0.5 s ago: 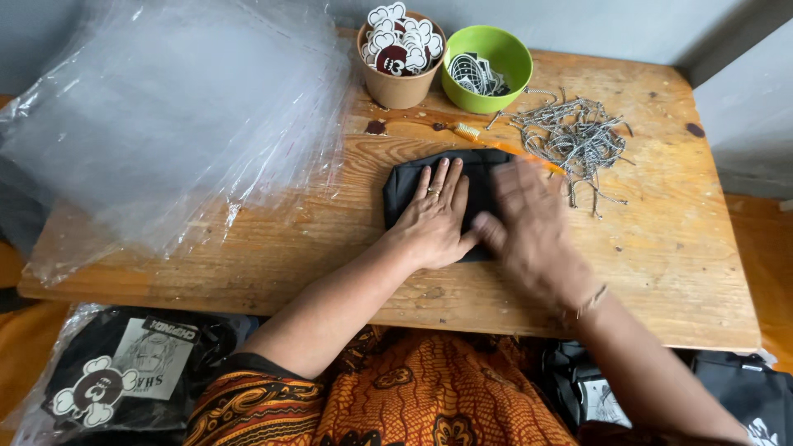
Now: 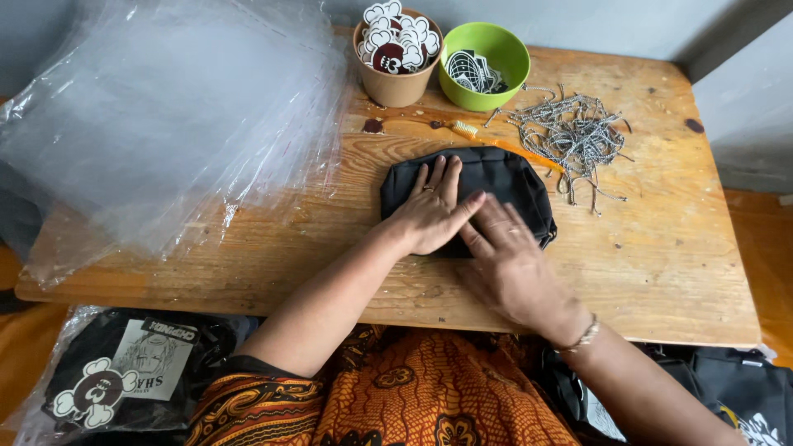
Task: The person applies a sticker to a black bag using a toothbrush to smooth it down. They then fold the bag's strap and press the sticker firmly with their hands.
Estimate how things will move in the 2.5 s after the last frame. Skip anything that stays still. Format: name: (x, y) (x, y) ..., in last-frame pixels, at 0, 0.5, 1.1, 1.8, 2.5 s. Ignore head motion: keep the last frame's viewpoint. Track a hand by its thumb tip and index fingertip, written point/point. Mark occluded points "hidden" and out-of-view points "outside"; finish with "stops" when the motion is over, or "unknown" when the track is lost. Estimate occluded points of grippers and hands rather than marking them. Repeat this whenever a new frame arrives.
black pouch with white Shanks patch: (467, 202) (468, 199) (485, 221) (440, 234) (433, 225)
left hand: (487, 200)/(458, 168) (473, 179)/(470, 162) (411, 179)/(441, 160) (403, 191)/(407, 177) (472, 202)/(458, 158)
right hand: (467, 270)/(459, 211) (471, 250)/(463, 220) (493, 180)/(505, 200) (443, 179)/(449, 174) (431, 228)/(432, 176)

